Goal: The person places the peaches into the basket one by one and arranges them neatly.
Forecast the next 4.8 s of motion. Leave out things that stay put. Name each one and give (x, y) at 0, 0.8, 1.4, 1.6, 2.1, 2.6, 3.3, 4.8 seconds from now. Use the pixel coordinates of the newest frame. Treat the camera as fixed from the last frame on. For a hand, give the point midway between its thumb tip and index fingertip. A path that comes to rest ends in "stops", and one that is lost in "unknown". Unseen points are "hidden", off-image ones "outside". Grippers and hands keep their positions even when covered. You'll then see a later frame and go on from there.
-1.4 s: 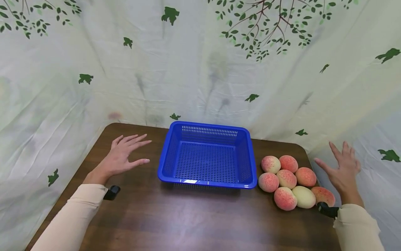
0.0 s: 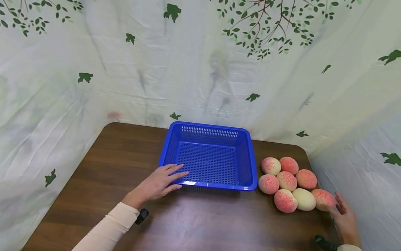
pink and cream peach: (323, 199) (324, 198) (327, 198) (329, 201) (338, 198) (318, 177) (266, 145) (192, 138)
right hand: (326, 195) (319, 195) (323, 196) (326, 198) (334, 197) (317, 177) (265, 146) (189, 137)

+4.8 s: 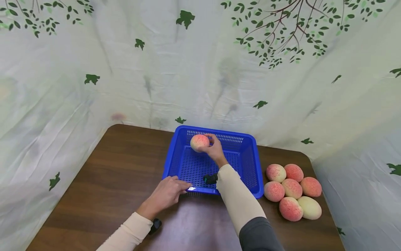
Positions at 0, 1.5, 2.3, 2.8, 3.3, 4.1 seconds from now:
pink and cream peach: (200, 143) (189, 146) stops
right hand: (196, 142) (185, 144) (214, 143) (241, 148) (281, 158) (313, 191)

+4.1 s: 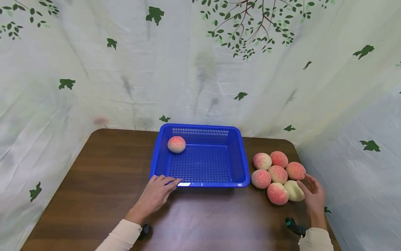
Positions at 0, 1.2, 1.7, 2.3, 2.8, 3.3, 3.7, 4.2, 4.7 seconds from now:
pale yellow peach: (294, 190) (298, 190) (306, 187) (304, 172) (289, 155) (264, 140) (242, 132) (220, 131) (205, 135)
right hand: (296, 177) (294, 187) (302, 186) (300, 172) (287, 154) (261, 139) (239, 132) (216, 129) (200, 133)

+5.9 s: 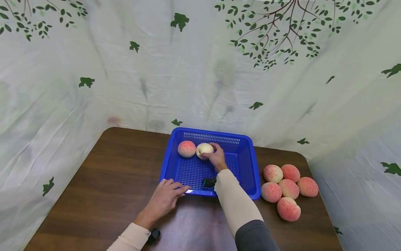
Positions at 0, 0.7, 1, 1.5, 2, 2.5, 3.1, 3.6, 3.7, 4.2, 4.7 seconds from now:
right hand: (199, 149) (199, 150) (199, 150) (205, 146) (222, 144) (252, 149) (287, 166) (295, 187) (293, 192) (283, 204) (283, 205)

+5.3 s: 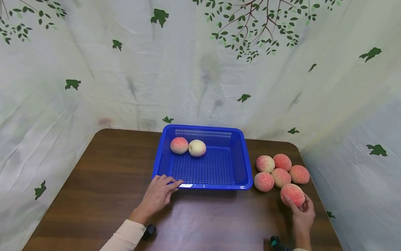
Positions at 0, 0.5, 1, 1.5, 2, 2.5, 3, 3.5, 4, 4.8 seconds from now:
rosy pink peach: (292, 195) (295, 185) (284, 164) (262, 146) (241, 134) (229, 132) (218, 137) (215, 144) (213, 147) (214, 148)
right hand: (287, 192) (292, 182) (280, 162) (259, 143) (237, 131) (225, 131) (214, 136) (210, 143) (209, 146) (218, 132)

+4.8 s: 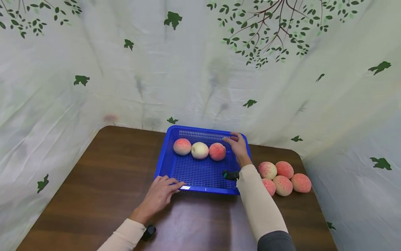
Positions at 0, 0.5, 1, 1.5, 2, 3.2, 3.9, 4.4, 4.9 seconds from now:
coral and cream peach: (301, 183) (301, 183) (301, 183) (301, 183) (301, 183) (308, 188) (301, 179) (281, 168) (254, 157)
right hand: (222, 136) (252, 138) (285, 150) (308, 167) (303, 179) (305, 185) (297, 174) (277, 163) (249, 151)

